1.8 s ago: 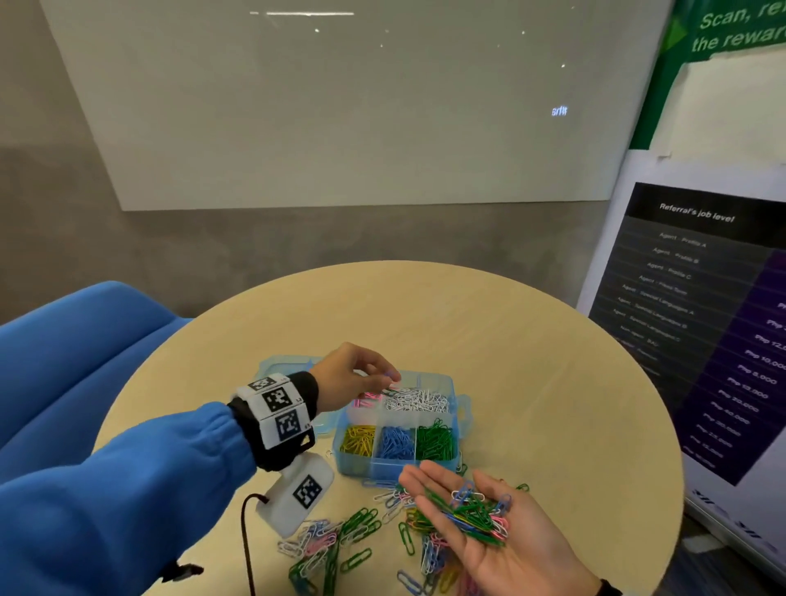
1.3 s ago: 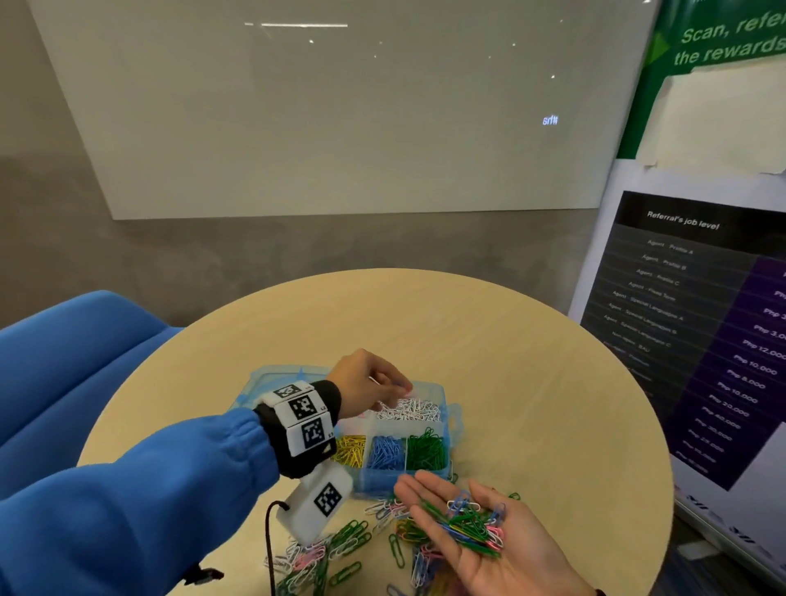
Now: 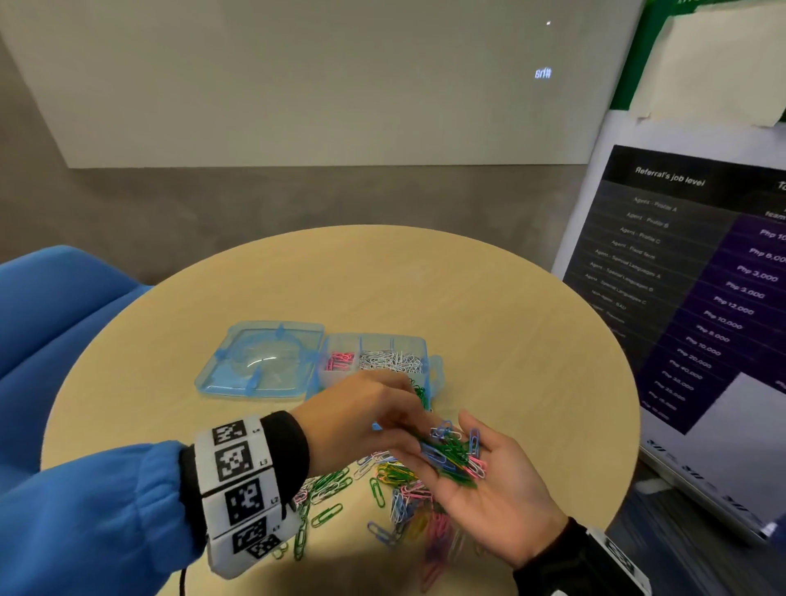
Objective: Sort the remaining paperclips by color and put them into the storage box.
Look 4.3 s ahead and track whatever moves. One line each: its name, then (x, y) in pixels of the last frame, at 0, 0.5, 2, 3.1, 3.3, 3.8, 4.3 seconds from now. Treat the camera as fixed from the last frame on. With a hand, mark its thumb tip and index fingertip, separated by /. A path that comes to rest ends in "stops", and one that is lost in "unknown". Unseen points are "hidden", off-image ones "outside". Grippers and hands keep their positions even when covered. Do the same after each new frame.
bunch of mixed-color paperclips: (453, 452) (446, 456) (481, 450) (483, 450) (482, 443) (463, 438) (462, 423)
left hand: (423, 443)/(433, 430) (409, 434)/(414, 433) (418, 379)/(405, 378) (480, 430)/(476, 432) (432, 366)/(422, 376) (449, 414)/(452, 414) (413, 330)/(415, 337)
right hand: (459, 410)/(406, 422) (444, 415)/(398, 423) (479, 415)/(428, 414) (478, 407)/(444, 414) (486, 413)/(436, 409) (462, 402)/(429, 409) (464, 392)/(416, 397)

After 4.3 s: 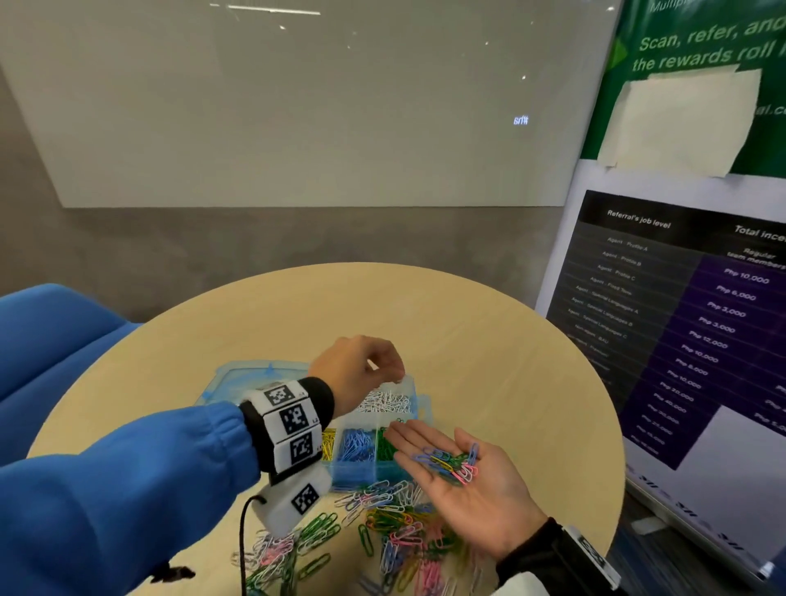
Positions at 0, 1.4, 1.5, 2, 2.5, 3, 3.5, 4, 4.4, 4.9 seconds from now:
bunch of mixed-color paperclips: (451, 463) (440, 458) (438, 459) (449, 459) (445, 456) (406, 450) (395, 403) (336, 423) (320, 428) (341, 433)
yellow paperclip: hidden (404, 437) (402, 437) (395, 419) (390, 422) (354, 431) hidden hidden hidden hidden
left hand: (401, 370)/(403, 376) (396, 408)/(389, 406) (391, 410)/(384, 409) (377, 405)/(371, 403) (372, 425)/(372, 406) (345, 427)/(346, 424) (335, 371)/(364, 392) (338, 396)/(344, 391) (305, 402)/(347, 398) (322, 394)/(379, 399)
right hand: (452, 432)/(405, 437) (432, 420)/(382, 427) (430, 418)/(379, 425) (440, 425)/(392, 429) (435, 425)/(388, 430) (397, 416)/(351, 436) (384, 361)/(356, 362) (392, 340)/(353, 350) (364, 401)/(377, 407) (355, 431)/(342, 428)

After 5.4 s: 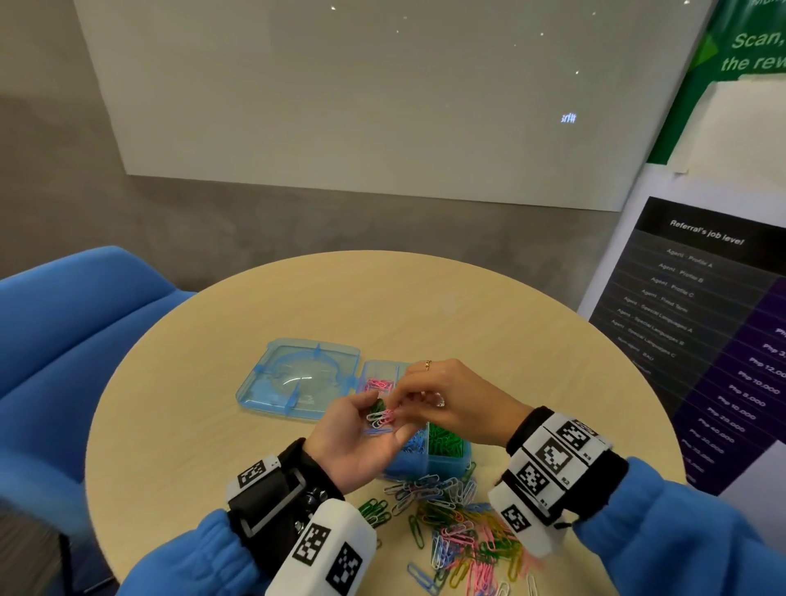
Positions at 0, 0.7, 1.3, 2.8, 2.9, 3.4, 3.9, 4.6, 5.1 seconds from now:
bunch of mixed-color paperclips: (378, 418) (335, 417) (333, 415) (342, 416) (347, 418) (352, 433) (336, 430) hidden hidden
left hand: (381, 394)/(408, 399) (317, 379)/(370, 398) (333, 389)/(375, 389) (313, 377)/(377, 399) (317, 376)/(382, 400) (327, 378)/(383, 398) (322, 379)/(374, 389) (414, 335)/(417, 342) (358, 485)/(349, 474)
right hand: (392, 409)/(387, 406) (370, 364)/(368, 365) (363, 395)/(366, 397) (428, 356)/(412, 352) (390, 375)/(372, 365) (359, 411)/(358, 409) (404, 372)/(409, 378) (461, 415)/(461, 419) (500, 523)/(490, 509)

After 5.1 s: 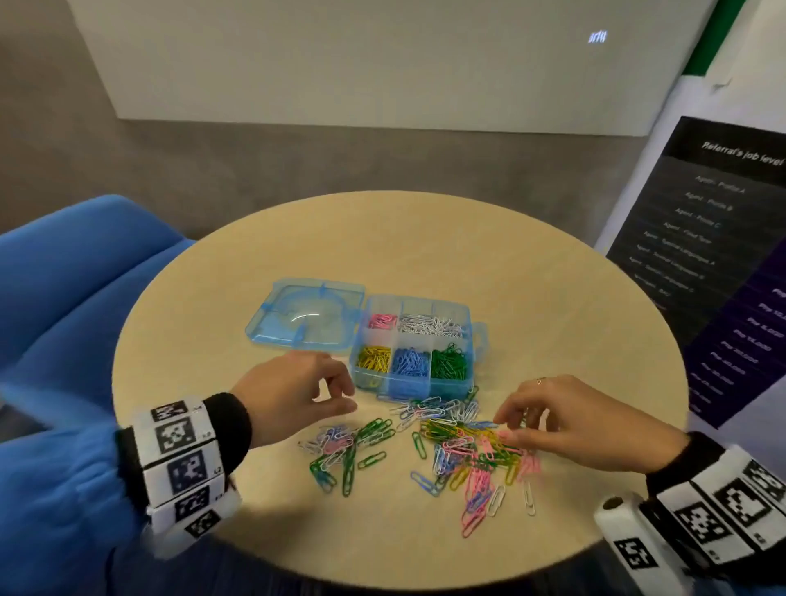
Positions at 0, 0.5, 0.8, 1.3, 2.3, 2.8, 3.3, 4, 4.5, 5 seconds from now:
left hand: (361, 405)/(354, 397) (394, 423)/(389, 411) (394, 421)/(389, 412) (395, 416)/(394, 413) (420, 349)/(423, 346) (324, 501)/(334, 433) (332, 458)/(334, 450) (302, 413)/(307, 409) (314, 434)/(315, 425) (305, 425)/(311, 418)
right hand: (497, 436)/(489, 425) (497, 460)/(480, 441) (497, 458)/(478, 442) (517, 445)/(499, 428) (530, 448)/(510, 427) (410, 476)/(402, 450) (368, 443)/(367, 437) (359, 440)/(367, 436) (412, 317)/(416, 319) (345, 434)/(328, 412)

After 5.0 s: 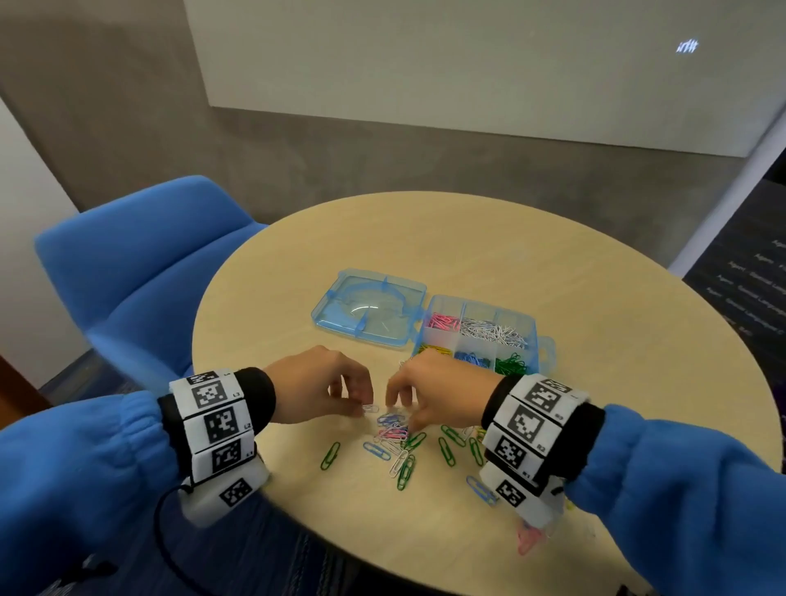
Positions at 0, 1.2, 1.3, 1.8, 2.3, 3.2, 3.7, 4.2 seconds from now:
left hand: (367, 412)/(373, 407) (414, 382)/(413, 390) (416, 381)/(414, 391) (467, 317)/(466, 326) (423, 373)/(420, 369) (375, 427)/(369, 416) (370, 423)/(359, 409) (374, 425)/(380, 410)
right hand: (403, 427)/(387, 403) (465, 354)/(473, 363) (476, 344)/(481, 357) (504, 314)/(500, 309) (478, 400)/(473, 401) (400, 433)/(396, 429) (389, 454)/(394, 442) (400, 442)/(399, 439)

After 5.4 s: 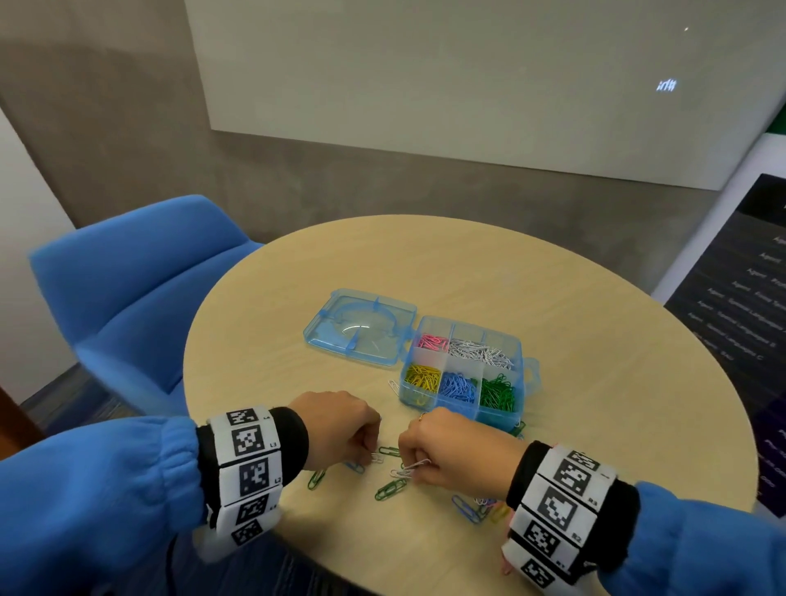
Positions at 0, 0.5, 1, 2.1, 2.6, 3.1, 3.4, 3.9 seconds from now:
small bunch of white paperclips: (410, 468) (451, 378) hidden hidden hidden hidden hidden hidden
left hand: (375, 457)/(374, 446) (402, 406)/(404, 402) (445, 350)/(438, 344) (470, 338)/(466, 329) (449, 408)/(465, 400) (458, 457)/(481, 454) (449, 455)/(454, 458) (451, 396)/(455, 388)
right hand: (408, 467)/(406, 463) (455, 375)/(463, 383) (519, 365)/(508, 368) (526, 420)/(514, 409) (539, 447)/(511, 434) (518, 457)/(513, 449) (519, 433)/(522, 436) (507, 348)/(501, 353)

